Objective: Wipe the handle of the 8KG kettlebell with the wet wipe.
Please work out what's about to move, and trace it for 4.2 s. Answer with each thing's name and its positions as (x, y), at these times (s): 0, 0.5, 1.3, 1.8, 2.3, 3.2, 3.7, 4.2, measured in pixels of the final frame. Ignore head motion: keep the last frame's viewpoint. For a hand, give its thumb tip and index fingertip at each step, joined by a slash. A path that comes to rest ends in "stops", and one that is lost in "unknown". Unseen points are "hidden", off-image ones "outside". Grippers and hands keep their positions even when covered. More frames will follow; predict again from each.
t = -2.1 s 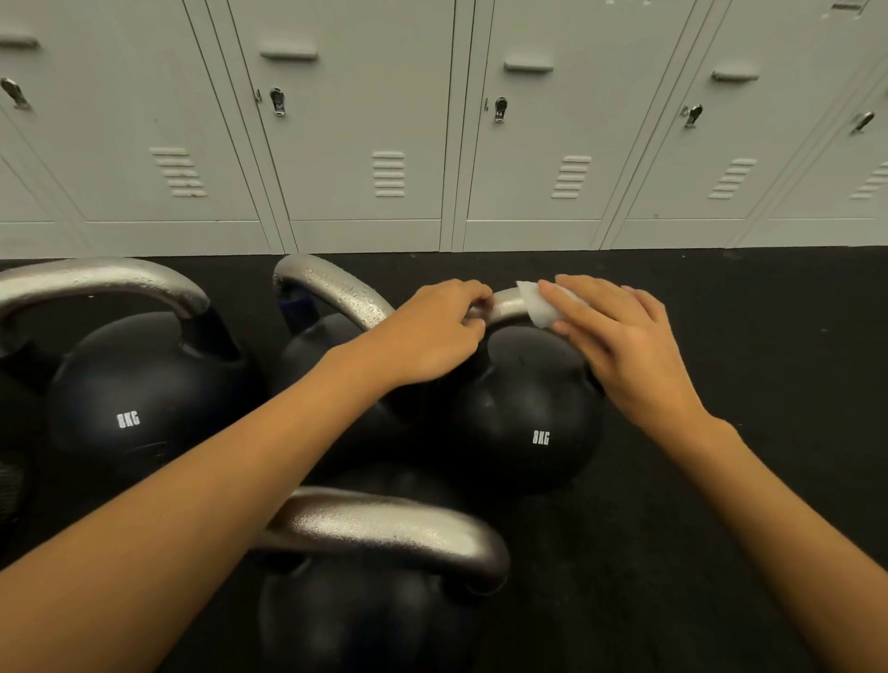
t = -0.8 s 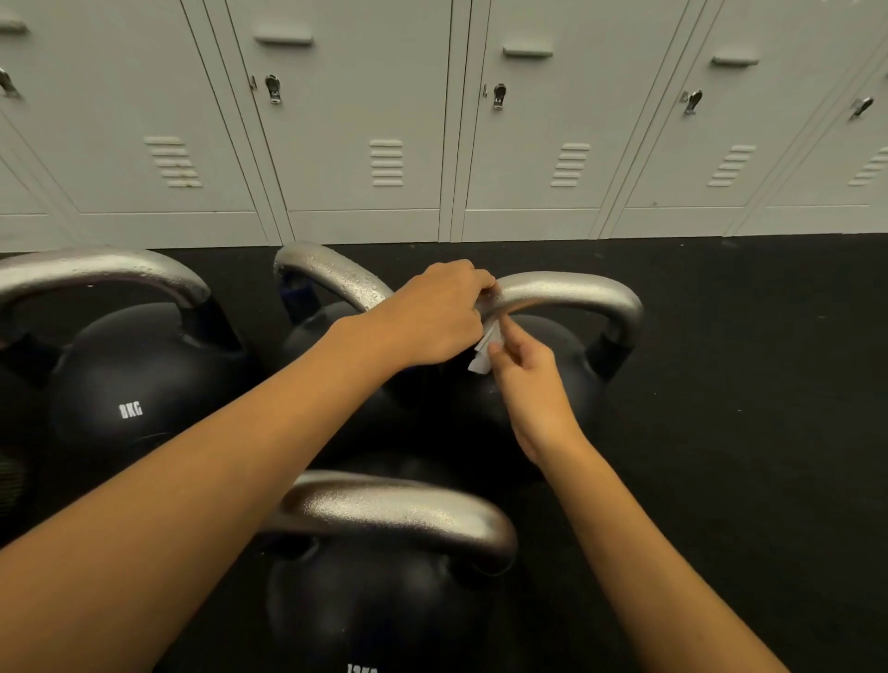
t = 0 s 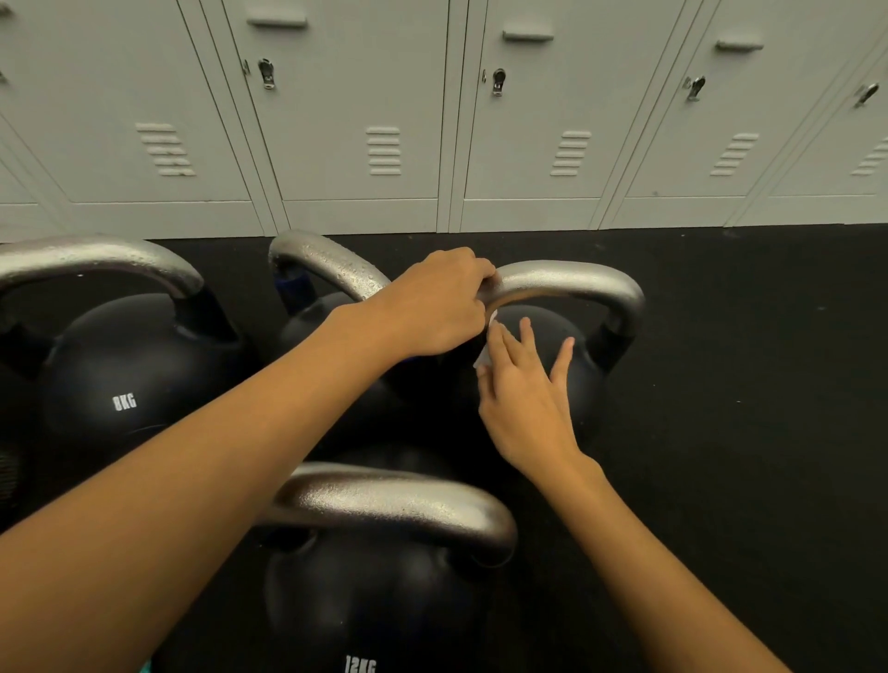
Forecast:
white wet wipe: (486, 350) (494, 357) (561, 279) (551, 200) (510, 288) (516, 282) (515, 291) (501, 290)
left hand: (479, 296)/(500, 264) (479, 298)/(499, 261) (519, 274)/(537, 241) (515, 201)/(528, 195) (495, 280)/(523, 254) (511, 291)/(513, 289) (535, 272)/(539, 258) (485, 263)/(488, 284)
right hand: (489, 364)/(498, 314) (486, 373)/(497, 330) (554, 250)/(556, 235) (585, 167)/(563, 171) (533, 317)/(521, 312) (534, 282)/(523, 281) (572, 259)/(551, 266) (579, 258)/(554, 260)

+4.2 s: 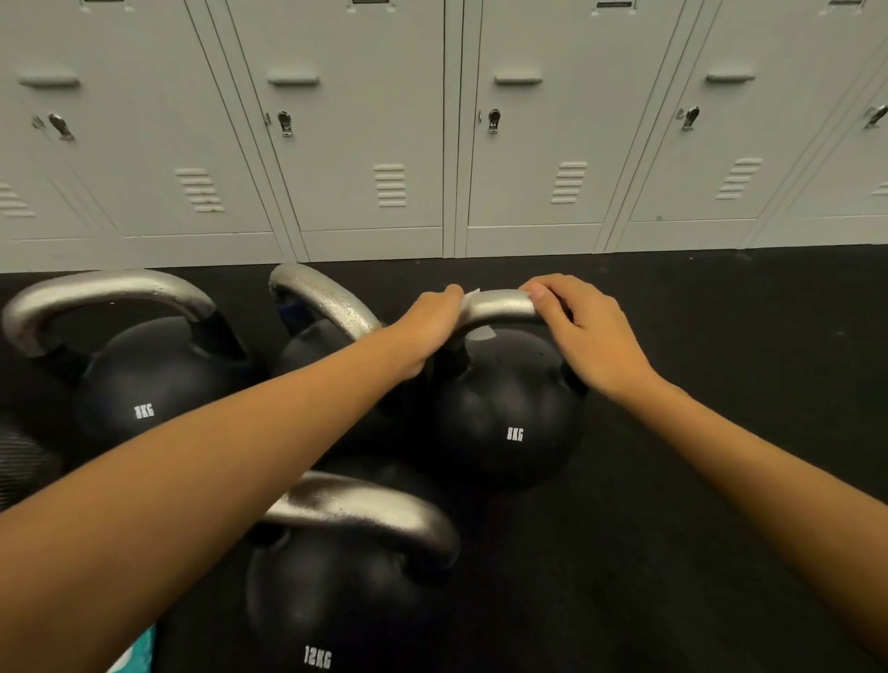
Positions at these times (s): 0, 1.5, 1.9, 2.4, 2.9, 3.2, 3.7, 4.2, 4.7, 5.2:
white wet wipe: (475, 316) (446, 317) (480, 331) (491, 313) (515, 301) (480, 313) (434, 328) (566, 316) (493, 302) (587, 344)
left hand: (457, 292)/(464, 311) (488, 293)/(459, 284) (470, 293)/(476, 307) (491, 266)/(503, 297) (496, 267)/(490, 253) (455, 217)/(456, 232) (406, 256)/(418, 261) (453, 308)/(464, 306) (452, 319)/(468, 304) (460, 316)/(465, 305)
right hand: (538, 288)/(520, 289) (540, 290)/(519, 290) (540, 289)/(520, 291) (539, 291)/(519, 292) (552, 277)/(532, 262) (496, 317)/(471, 291) (439, 326)/(450, 322) (570, 328)/(566, 283) (527, 327)/(493, 290) (611, 332)/(592, 312)

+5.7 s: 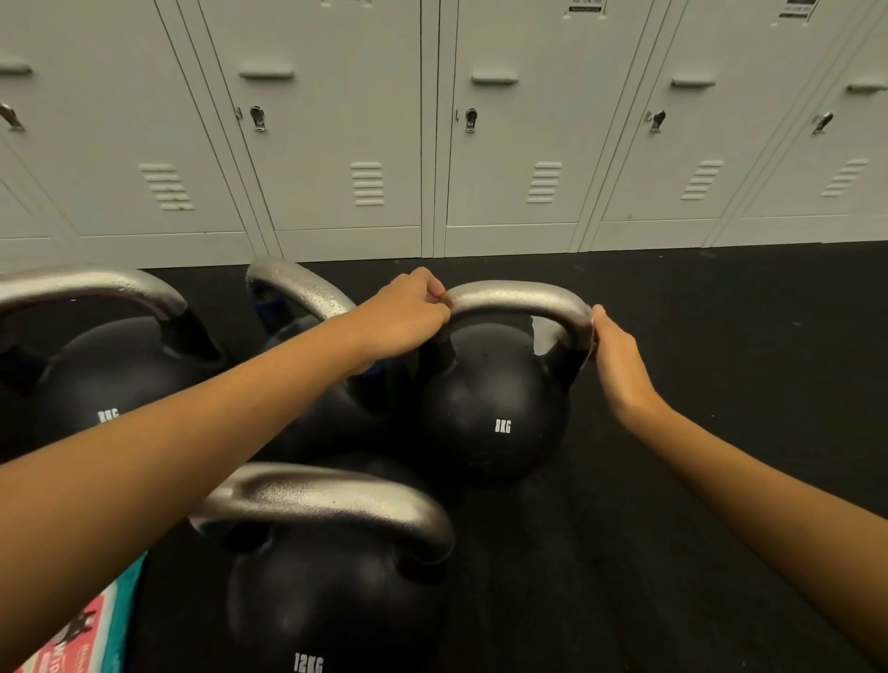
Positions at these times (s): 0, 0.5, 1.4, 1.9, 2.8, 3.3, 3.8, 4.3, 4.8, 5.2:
white wet wipe: (551, 334) (437, 292) (452, 289) (461, 288) (468, 340) (437, 385) (443, 408) (453, 267) (437, 307) (426, 332)
left hand: (442, 309)/(452, 296) (417, 297)/(428, 267) (404, 268)/(425, 258) (435, 253)/(448, 258) (460, 274)/(468, 284) (462, 276)/(468, 287) (461, 273)/(468, 288) (399, 218)/(422, 238) (392, 222)/(413, 232) (389, 221)/(393, 225)
right hand: (591, 310)/(555, 317) (478, 329)/(438, 290) (443, 354)/(430, 332) (521, 310)/(472, 280) (463, 373)/(457, 329) (475, 440)/(442, 405) (472, 428)/(427, 411) (473, 268)/(451, 263) (426, 353)/(428, 347) (427, 334)/(427, 319)

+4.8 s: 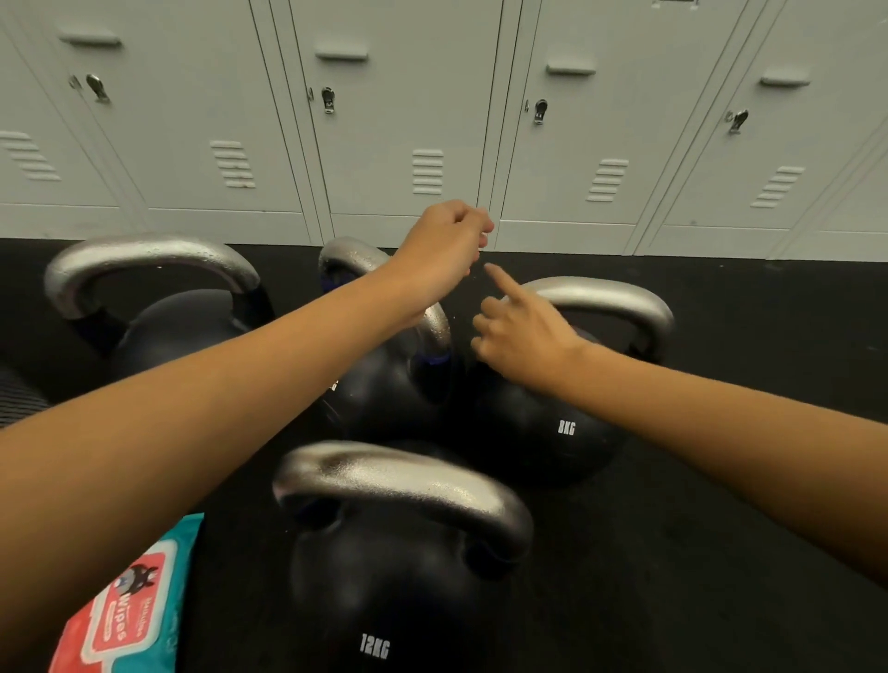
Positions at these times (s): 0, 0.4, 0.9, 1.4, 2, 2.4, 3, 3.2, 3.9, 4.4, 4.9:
white wet wipe: (512, 300) (495, 326) (481, 335) (559, 288) (576, 292) (528, 327) (527, 313) (513, 331) (526, 327) (537, 325) (556, 277)
left hand: (479, 210)/(498, 222) (476, 209)/(478, 213) (509, 247)/(521, 258) (543, 250)/(543, 280) (564, 272)/(565, 284) (516, 282)/(520, 305) (524, 297)/(507, 304) (491, 314)/(496, 329) (496, 309)/(520, 326) (524, 289)/(530, 307) (531, 280)/(527, 291)
right hand: (491, 347)/(490, 341) (497, 327)/(495, 312) (531, 359)/(494, 342) (596, 327)/(557, 279) (596, 295)/(609, 258) (614, 281)/(594, 273) (619, 279)/(593, 281) (621, 280)/(594, 283) (619, 286)/(594, 285) (617, 287)/(595, 283) (641, 272)/(598, 285)

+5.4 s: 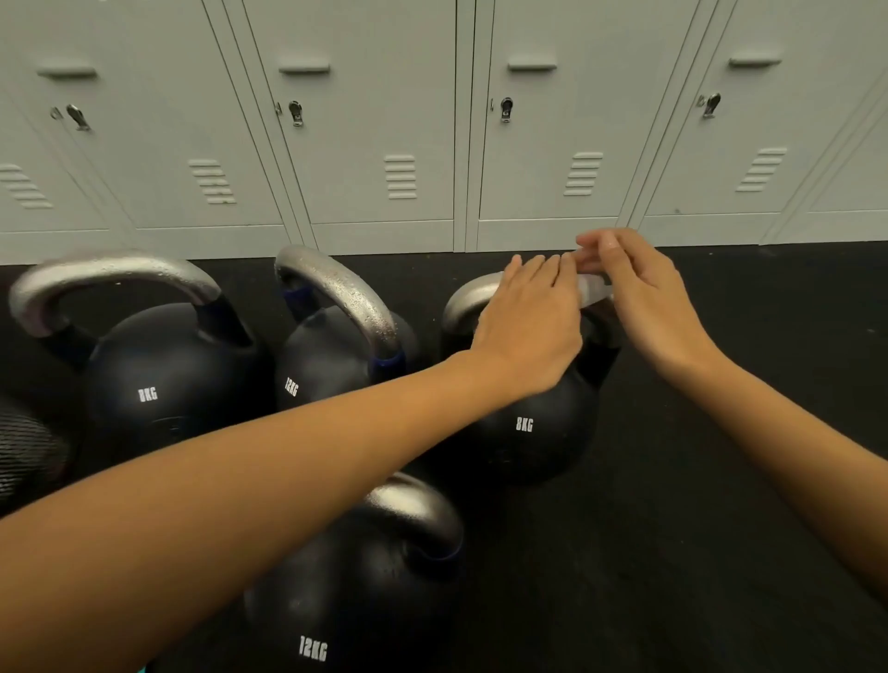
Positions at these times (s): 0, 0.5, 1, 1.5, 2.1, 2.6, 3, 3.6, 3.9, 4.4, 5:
white wet wipe: (590, 289) (478, 281) (546, 292) (508, 288) (489, 281) (581, 334) (582, 339) (594, 350) (613, 346) (588, 344) (589, 344)
left hand: (568, 299)/(571, 255) (459, 308)/(461, 270) (474, 309)/(457, 289) (491, 316)/(465, 291) (485, 314)/(465, 290) (514, 298)/(497, 272) (511, 296)/(499, 274) (508, 297)/(499, 275) (508, 298)/(498, 271) (507, 303)/(497, 272) (511, 307)/(499, 269)
right hand: (604, 239)/(575, 241) (491, 262)/(500, 289) (562, 267)/(559, 301) (523, 258)/(536, 295) (510, 273)/(503, 274) (621, 295)/(593, 303) (620, 318)/(586, 323) (614, 340)/(580, 333) (626, 334)/(592, 326) (624, 325)/(581, 332) (631, 322)/(575, 324)

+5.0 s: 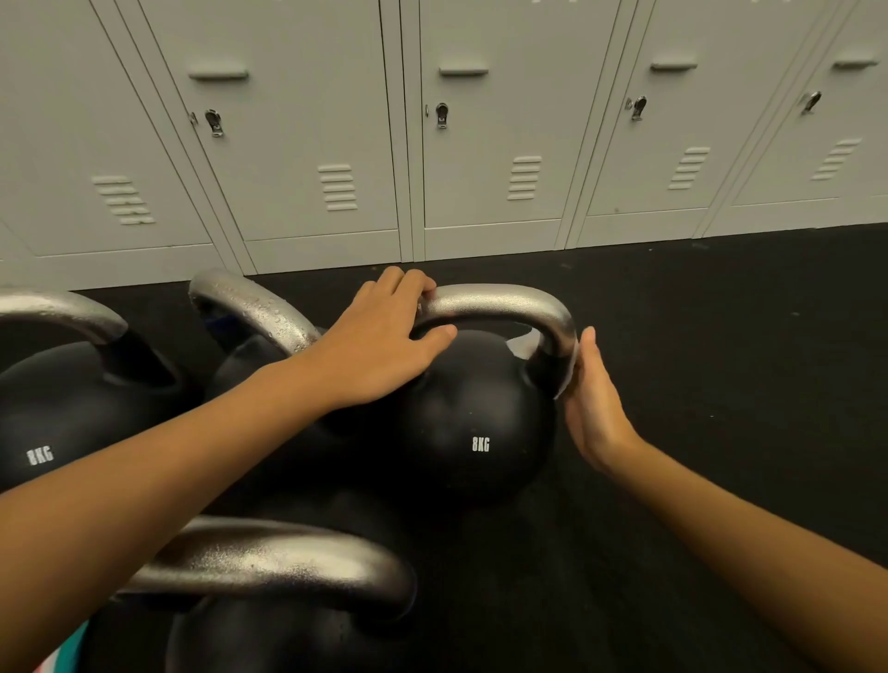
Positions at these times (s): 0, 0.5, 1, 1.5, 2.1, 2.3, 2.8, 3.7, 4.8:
white wet wipe: (541, 354) (571, 363) (541, 355) (536, 305) (503, 294) (548, 311) (531, 312) (556, 325) (547, 320)
left hand: (457, 324)/(441, 283) (456, 329)/(442, 283) (456, 332)/(442, 285) (455, 337)/(441, 283) (452, 340)/(441, 281) (450, 341)/(442, 280) stops
right hand: (581, 328)/(526, 333) (592, 326)/(550, 328) (569, 337)/(532, 338) (538, 333)/(535, 289) (513, 324)/(496, 274) (532, 335)/(539, 286) (535, 341)/(530, 296) (541, 331)/(541, 281) (560, 282)/(517, 311)

